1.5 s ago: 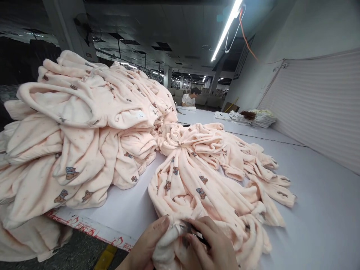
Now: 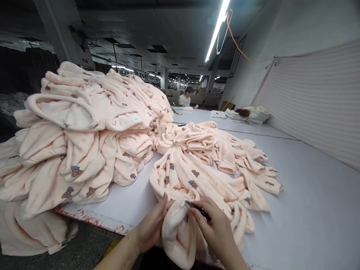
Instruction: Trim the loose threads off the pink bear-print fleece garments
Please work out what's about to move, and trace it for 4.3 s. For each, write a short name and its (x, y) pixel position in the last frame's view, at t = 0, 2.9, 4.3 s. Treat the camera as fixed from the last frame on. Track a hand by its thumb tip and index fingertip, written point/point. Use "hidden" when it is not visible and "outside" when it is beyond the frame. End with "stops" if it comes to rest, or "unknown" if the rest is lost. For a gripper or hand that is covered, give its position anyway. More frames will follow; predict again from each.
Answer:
black thread snips: (198, 210) hidden (271, 246)
pink bear-print fleece garment: (188, 199) hidden (195, 174)
pink bear-print fleece garment: (233, 154) hidden (264, 196)

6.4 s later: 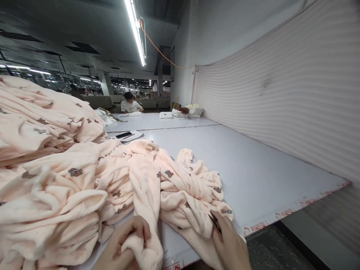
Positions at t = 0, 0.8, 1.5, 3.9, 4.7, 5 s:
black thread snips: (215, 223) (204, 237) (201, 226) (205, 217) (215, 218) (210, 220)
pink bear-print fleece garment: (166, 191) (168, 192) (166, 192) (160, 178) (169, 179) (168, 178)
left hand: (139, 248)/(143, 242) (177, 226)/(175, 220) (177, 223)/(181, 219) unknown
right hand: (214, 229)/(209, 214) (196, 229)/(198, 221) (195, 226)/(192, 219) (202, 216)/(198, 212) (209, 215)/(203, 210) (205, 221)/(198, 214)

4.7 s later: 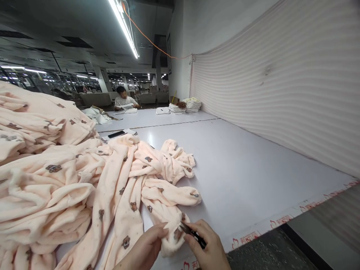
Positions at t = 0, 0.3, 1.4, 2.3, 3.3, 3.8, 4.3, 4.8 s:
black thread snips: (193, 235) (188, 237) (197, 199) (188, 220) (175, 225) (188, 206) (186, 173) (182, 176)
pink bear-print fleece garment: (145, 189) (144, 188) (139, 183) (138, 186) (134, 184) (137, 178) (139, 174) (136, 168)
left hand: (169, 230)/(178, 220) (167, 226)/(175, 218) (172, 231)/(172, 207) (168, 228)/(166, 221) (151, 232)/(167, 215) unknown
right hand: (186, 232)/(181, 225) (182, 238)/(176, 229) (190, 193)/(188, 203) (180, 213)/(180, 220) (168, 228)/(166, 217) (179, 204)/(178, 196) (179, 171)/(176, 174) (177, 175)/(176, 174)

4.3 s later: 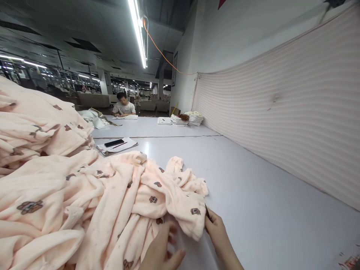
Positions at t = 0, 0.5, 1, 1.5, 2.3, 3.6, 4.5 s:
black thread snips: (209, 214) (210, 225) (203, 234) (207, 235) (205, 237) (211, 222) (214, 252)
pink bear-print fleece garment: (146, 210) (148, 207) (151, 206) (152, 206) (153, 207) (153, 201) (153, 209)
left hand: (186, 250)/(183, 227) (175, 234)/(174, 211) (179, 234)/(185, 221) (181, 236)/(186, 222) (181, 219)/(191, 216) (187, 223)/(187, 207) unknown
right hand: (200, 211)/(194, 213) (203, 221)/(200, 220) (201, 239)/(198, 223) (199, 240)/(197, 224) (196, 236)/(191, 227) (203, 219)/(205, 222) (203, 244)/(203, 244)

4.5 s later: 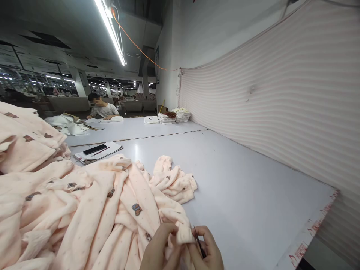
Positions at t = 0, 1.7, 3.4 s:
black thread snips: (200, 244) (193, 219) (189, 232)
right hand: (189, 238)/(189, 239) (187, 213)/(188, 212) (186, 234)/(181, 225)

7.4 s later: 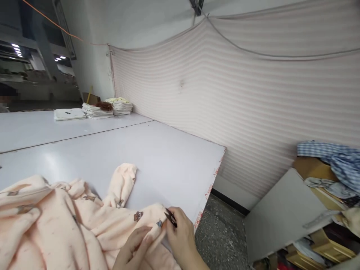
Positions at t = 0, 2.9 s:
black thread snips: (171, 218) (152, 236)
pink bear-print fleece garment: (79, 229) outside
left hand: (152, 236)/(153, 230) (124, 258)/(108, 239)
right hand: (170, 221)/(164, 215) (149, 240)/(139, 235)

